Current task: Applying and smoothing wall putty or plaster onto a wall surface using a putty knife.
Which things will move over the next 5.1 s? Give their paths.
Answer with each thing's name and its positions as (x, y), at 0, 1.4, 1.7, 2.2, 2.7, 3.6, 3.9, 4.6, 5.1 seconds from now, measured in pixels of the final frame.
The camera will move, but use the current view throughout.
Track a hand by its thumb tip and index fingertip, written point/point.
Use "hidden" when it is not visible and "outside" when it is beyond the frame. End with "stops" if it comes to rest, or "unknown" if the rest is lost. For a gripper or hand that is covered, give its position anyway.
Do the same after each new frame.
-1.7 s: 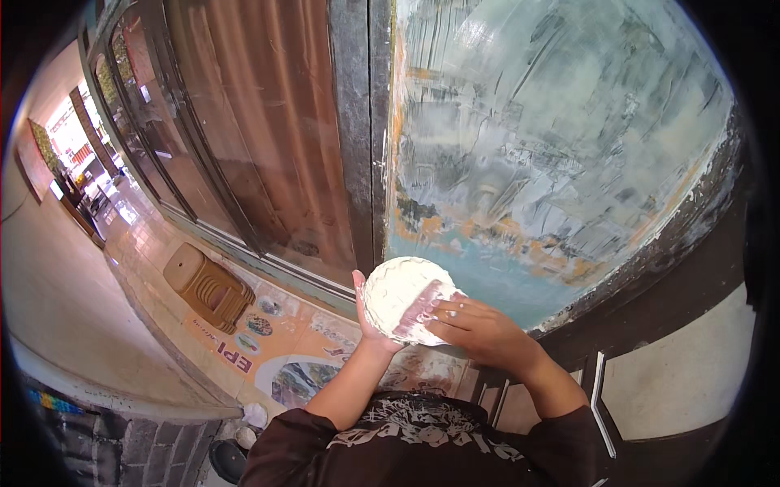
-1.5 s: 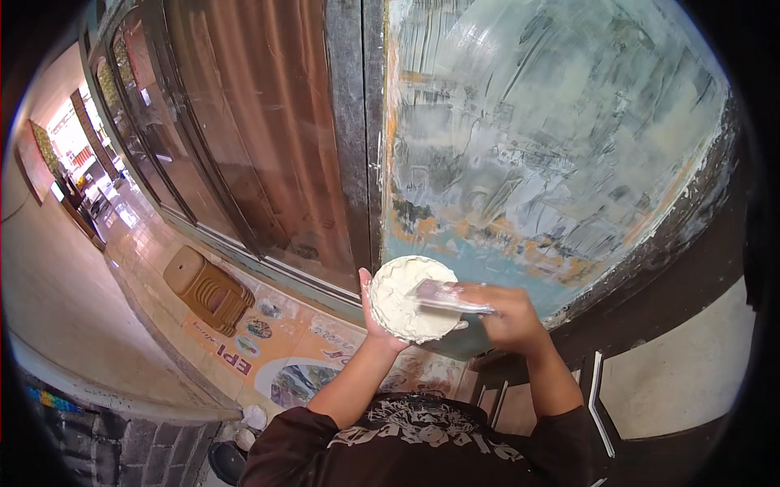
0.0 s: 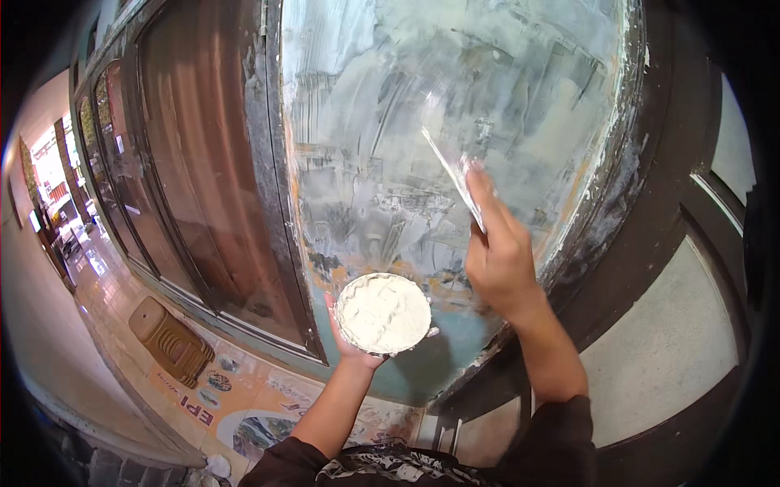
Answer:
round tub of white putty: (383, 313) (335, 298) (341, 299) (345, 307) (330, 308) (311, 304) (315, 305) (303, 307) (309, 304)
red putty scraper: (453, 170) (510, 67) (500, 91) (518, 56) (499, 61) (476, 168) (525, 60) (488, 117) (545, 90)
left hand: (326, 294)/(383, 273) (290, 274)/(345, 262) (297, 276)/(349, 264) (300, 282)/(352, 270) (281, 289)/(334, 274) (265, 286)/(316, 269) (269, 286)/(323, 270) (257, 292)/(305, 273) (263, 289)/(312, 270)
right hand: (472, 218)/(470, 174) (508, 100)/(499, 61) (497, 122)/(489, 79) (516, 92)/(509, 50) (485, 101)/(482, 63) (483, 194)/(473, 154) (519, 95)/(514, 56) (481, 148)/(475, 112) (534, 127)/(530, 90)

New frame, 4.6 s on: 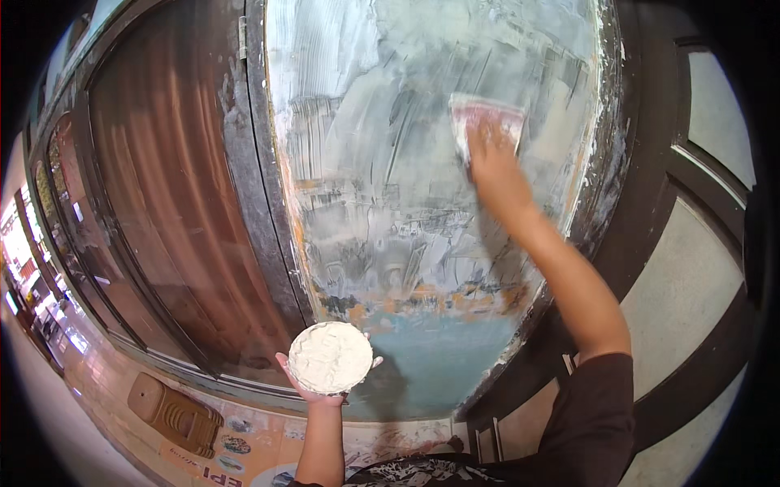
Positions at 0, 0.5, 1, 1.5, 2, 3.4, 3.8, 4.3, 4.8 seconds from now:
round tub of white putty: (330, 358) (335, 353) (338, 352) (327, 357) (337, 360) (374, 384) stops
red putty scraper: (487, 127) (536, 93) (569, 69) (544, 123) (495, 244) (406, 323) (405, 326) (394, 346) (420, 332)
left hand: (275, 355)/(322, 321) (280, 349)/(328, 317) (283, 349)/(331, 317) (277, 354)/(321, 320) (281, 357)/(330, 325) (319, 363)/(376, 341) unknown
right hand: (484, 157)/(474, 123) (529, 129)/(522, 95) (567, 102)/(560, 64) (551, 165)/(544, 124) (500, 271)/(486, 237) (422, 334)/(411, 324) (422, 334)/(410, 323) (423, 350)/(397, 340) (447, 339)/(428, 331)

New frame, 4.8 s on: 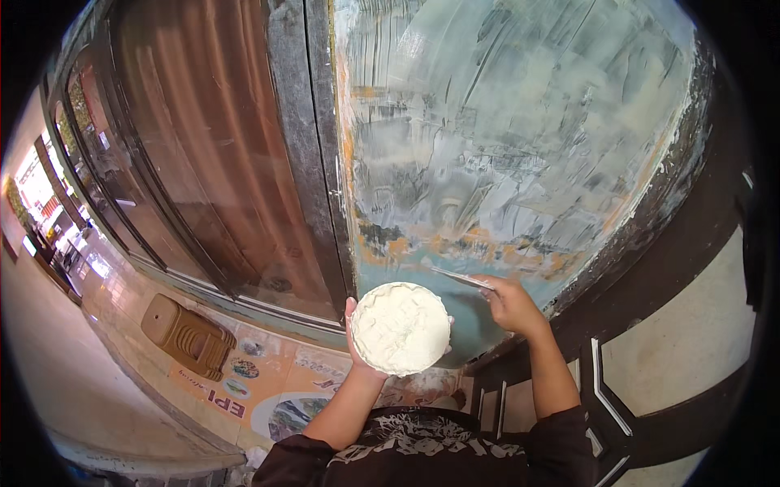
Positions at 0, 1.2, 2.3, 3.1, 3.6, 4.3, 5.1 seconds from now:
round tub of white putty: (400, 329) (401, 335) (374, 314) (372, 308) (369, 308) (373, 308) (379, 314)
red putty scraper: (463, 279) (449, 305) (441, 298) (417, 316) (408, 312) (397, 321) (393, 321)
left hand: (349, 297)/(412, 282) (340, 309)/(399, 293) (317, 306)/(368, 277) (314, 299)/(368, 272) (316, 295)/(369, 271) (317, 296)/(368, 273) (323, 299)/(373, 276)
right hand: (489, 293)/(472, 280) (484, 320)/(456, 310) (473, 312)/(451, 297) (461, 322)/(431, 315) (446, 321)/(415, 318) (442, 331)/(404, 325) (425, 334)/(400, 328)

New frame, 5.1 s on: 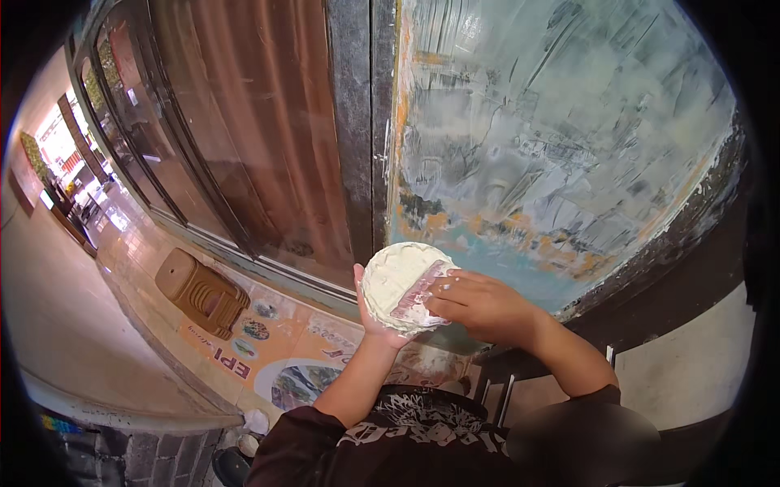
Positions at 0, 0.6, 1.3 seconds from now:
round tub of white putty: (409, 287) (408, 290) (419, 309)
red putty scraper: (427, 296) (432, 292) (470, 251)
left hand: (354, 266)/(407, 248) (355, 269)/(405, 251) (370, 278)/(427, 263)
right hand: (456, 314)/(433, 304) (473, 305)/(443, 294) (494, 264)/(481, 241)

